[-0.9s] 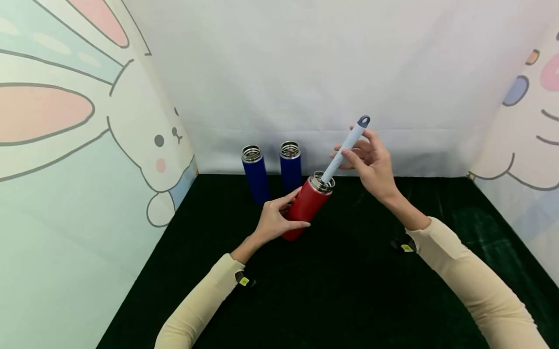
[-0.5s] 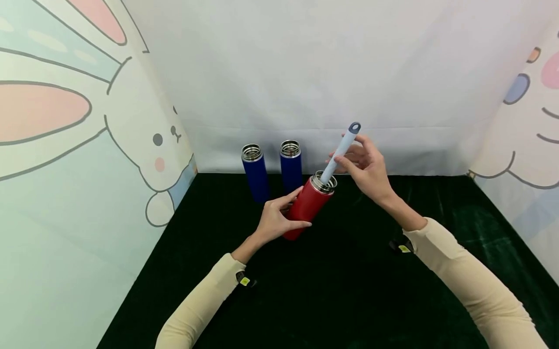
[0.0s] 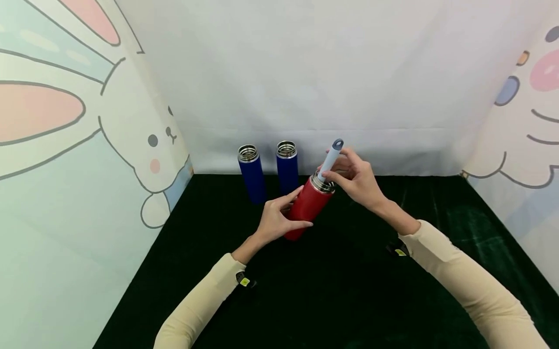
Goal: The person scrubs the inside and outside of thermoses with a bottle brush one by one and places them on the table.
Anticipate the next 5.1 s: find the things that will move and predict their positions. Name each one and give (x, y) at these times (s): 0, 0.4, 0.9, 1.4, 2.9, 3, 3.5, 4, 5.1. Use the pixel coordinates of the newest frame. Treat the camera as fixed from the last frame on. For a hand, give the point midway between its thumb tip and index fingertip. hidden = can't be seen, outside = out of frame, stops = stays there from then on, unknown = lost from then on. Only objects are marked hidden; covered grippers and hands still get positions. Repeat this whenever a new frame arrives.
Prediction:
sponge bottle brush with light blue handle: (325, 173) (329, 167) (340, 163) (334, 170) (350, 162) (350, 164) (340, 171) (337, 171) (342, 172)
right hand: (328, 161) (334, 152) (357, 138) (345, 152) (366, 134) (366, 136) (349, 152) (342, 157) (355, 151)

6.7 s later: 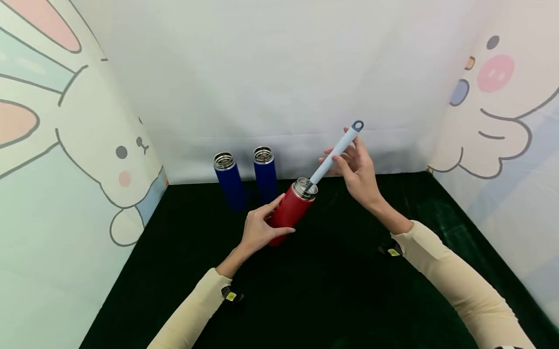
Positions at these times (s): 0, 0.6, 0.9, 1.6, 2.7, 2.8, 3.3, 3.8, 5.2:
red thermos: (291, 209) (295, 206) (294, 206) (285, 201) (273, 199) (263, 201) (266, 193) (271, 203) (277, 206)
sponge bottle brush with light blue handle: (326, 166) (315, 176) (315, 172) (330, 161) (388, 129) (393, 127) (363, 141) (358, 139) (336, 134)
left hand: (290, 213) (294, 210) (293, 209) (284, 206) (269, 202) (263, 203) (263, 198) (269, 206) (276, 209)
right hand: (342, 140) (317, 168) (319, 160) (350, 135) unknown

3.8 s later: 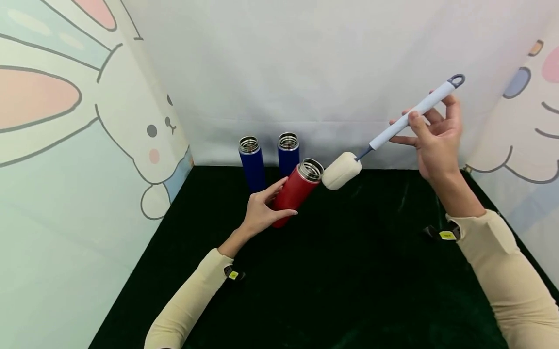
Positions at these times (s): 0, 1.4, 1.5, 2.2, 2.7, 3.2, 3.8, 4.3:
red thermos: (294, 192) (300, 196) (300, 195) (298, 190) (298, 191) (304, 192) (312, 186) (301, 182)
sponge bottle brush with light blue handle: (394, 130) (371, 124) (371, 123) (393, 133) (395, 137) (385, 140) (374, 156) (377, 185)
left hand: (292, 195) (298, 199) (299, 199) (295, 196) (296, 195) (299, 189) (305, 181) (296, 179)
right hand: (427, 99) (406, 97) (408, 97) (422, 104) (428, 108) (415, 122) (398, 148) (396, 173)

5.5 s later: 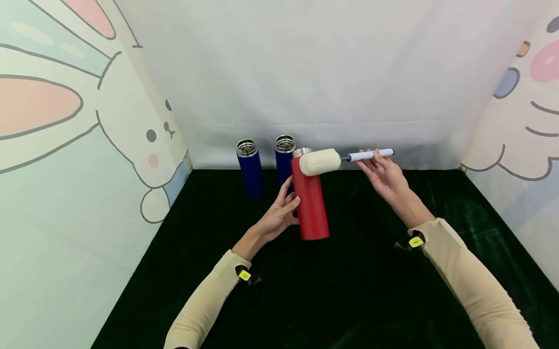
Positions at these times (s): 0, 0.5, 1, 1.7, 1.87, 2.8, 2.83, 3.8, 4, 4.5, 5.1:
red thermos: (310, 196) (308, 197) (302, 192) (294, 188) (294, 190) (303, 194) (303, 194) (300, 198) (297, 194) stops
sponge bottle brush with light blue handle: (359, 156) (354, 156) (354, 170) (365, 188) (363, 188) (352, 168) (352, 168) (351, 169) (353, 176) (363, 186) (362, 186)
left hand: (297, 186) (297, 191) (290, 189) (284, 186) (285, 187) (291, 192) (292, 192) (292, 194) (290, 191) stops
right hand: (380, 149) (374, 150) (373, 162) (380, 177) (379, 178) (369, 162) (369, 161) (368, 162) (371, 168) (381, 175) (378, 177)

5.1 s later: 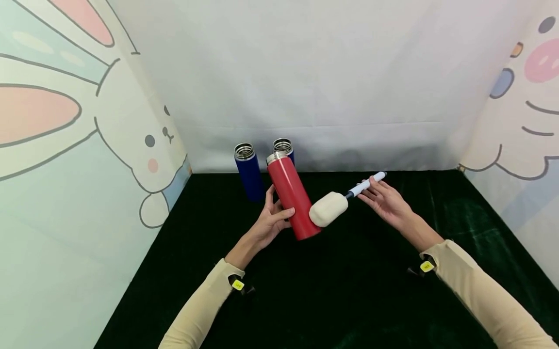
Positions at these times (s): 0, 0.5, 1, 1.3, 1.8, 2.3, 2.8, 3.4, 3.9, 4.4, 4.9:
sponge bottle brush with light blue handle: (359, 188) (348, 176) (342, 168) (340, 167) (341, 172) (351, 193) (349, 189) (341, 170) (340, 161) (344, 169) (354, 183)
right hand: (375, 178) (365, 168) (360, 162) (357, 161) (358, 166) (364, 180) (364, 179) (360, 162) (363, 157) (370, 163) (379, 176)

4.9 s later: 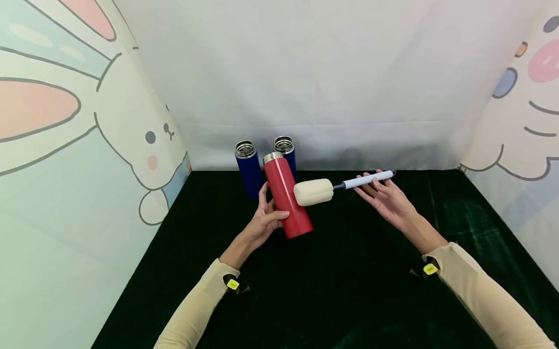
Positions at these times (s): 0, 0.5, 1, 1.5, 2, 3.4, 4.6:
red thermos: (287, 195) (286, 193) (294, 196) (295, 199) (296, 205) (294, 198) (295, 204)
sponge bottle brush with light blue handle: (355, 182) (362, 196) (353, 185) (344, 174) (344, 168) (352, 190) (339, 165)
left hand: (276, 197) (276, 194) (282, 196) (283, 202) (286, 204) stops
right hand: (380, 175) (385, 186) (375, 181) (367, 170) (366, 166) (371, 178) (360, 163)

